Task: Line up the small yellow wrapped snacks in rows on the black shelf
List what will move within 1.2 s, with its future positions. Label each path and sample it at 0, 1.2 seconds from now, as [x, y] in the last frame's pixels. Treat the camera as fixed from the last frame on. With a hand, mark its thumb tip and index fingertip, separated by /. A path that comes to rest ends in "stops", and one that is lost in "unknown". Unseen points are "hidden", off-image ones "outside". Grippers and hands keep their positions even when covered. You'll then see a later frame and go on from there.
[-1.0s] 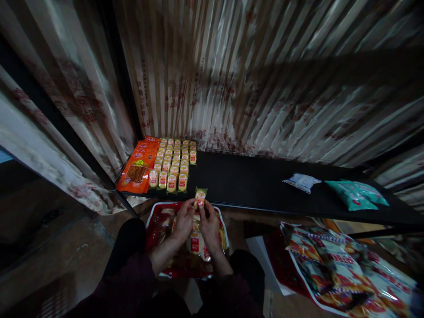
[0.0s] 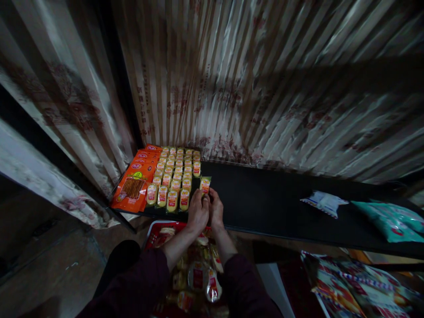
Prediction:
small yellow wrapped snack: [205, 185] [197, 173]
left hand: [205, 199]/[205, 190] [207, 183]/[209, 174]

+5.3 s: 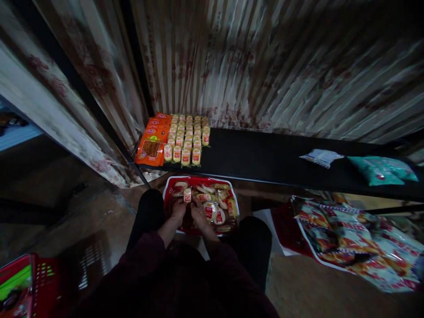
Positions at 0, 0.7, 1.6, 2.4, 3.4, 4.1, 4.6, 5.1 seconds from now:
small yellow wrapped snack: [187, 195] [205, 194] [209, 193] [213, 194] [211, 193] [207, 193] stops
left hand: [188, 203]/[188, 200] [205, 202]/[208, 197] [207, 201]/[205, 195] [208, 202]/[209, 195] [209, 197]/[208, 196] [204, 197]/[205, 196] stops
right hand: [192, 203]/[189, 198] [210, 204]/[209, 194] [213, 203]/[214, 194] [214, 204]/[217, 194] [215, 205]/[214, 195] [209, 206]/[211, 196] [206, 208]/[206, 198] [212, 205]/[212, 198]

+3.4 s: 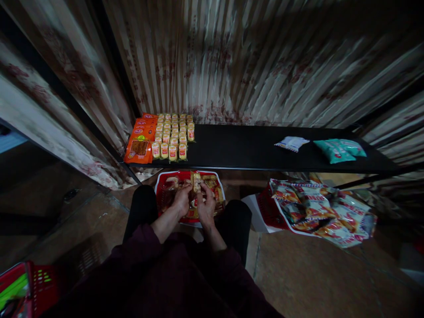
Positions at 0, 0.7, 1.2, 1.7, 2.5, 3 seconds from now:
right hand: [200, 191]/[200, 184] [195, 193]/[196, 185] [192, 195]/[192, 186] [197, 191]/[198, 186] [199, 190]/[198, 186] [200, 183]/[200, 179]

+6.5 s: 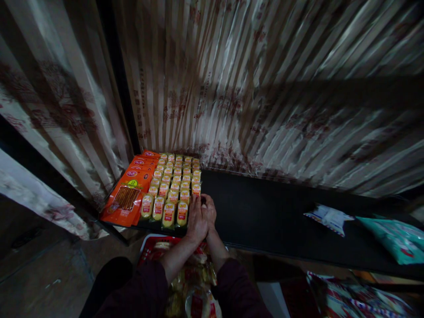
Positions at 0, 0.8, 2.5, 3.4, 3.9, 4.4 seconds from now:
small yellow wrapped snack: hidden hidden hidden hidden [154, 288] [172, 288]
left hand: [203, 207]/[200, 198] [203, 205]/[204, 197] [156, 301]/[163, 294] unknown
right hand: [201, 204]/[200, 198] [202, 204]/[198, 198] [164, 303]/[157, 290] outside/[148, 315] [161, 298]/[158, 290] [183, 290]/[180, 279]

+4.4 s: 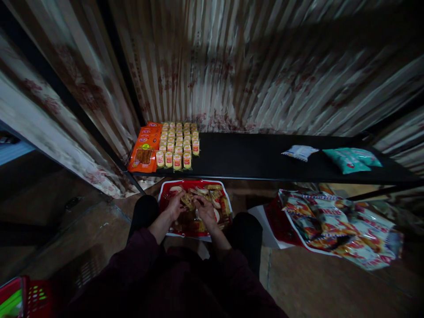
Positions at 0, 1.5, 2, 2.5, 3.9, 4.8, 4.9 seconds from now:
small yellow wrapped snack: [187, 201] [197, 197] [192, 204] [191, 202] [199, 197] [191, 196] [190, 197]
left hand: [185, 190]/[188, 195] [195, 204]/[193, 201] [185, 203]/[188, 197] [188, 197]/[186, 194] [195, 203]/[196, 197] stops

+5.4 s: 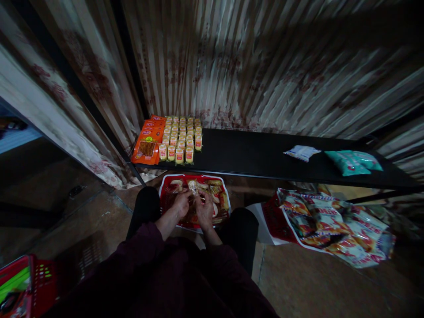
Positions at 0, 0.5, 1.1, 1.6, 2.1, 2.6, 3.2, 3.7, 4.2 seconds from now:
small yellow wrapped snack: [193, 187] [196, 187] [201, 184] [205, 175] [205, 157] [203, 147] [202, 144] stops
left hand: [195, 191]/[192, 189] [197, 195]/[194, 191] [195, 189]/[198, 185] [200, 184]/[202, 180] [202, 166]/[205, 163] [204, 155]/[208, 153] [208, 151]/[210, 148] [210, 152]/[212, 149] [211, 152]/[213, 148]
right hand: [199, 195]/[198, 192] [201, 196]/[199, 193] [201, 190]/[202, 186] [208, 182]/[208, 178] [208, 164]/[208, 161] [206, 154]/[205, 152] [204, 152]/[202, 148] stops

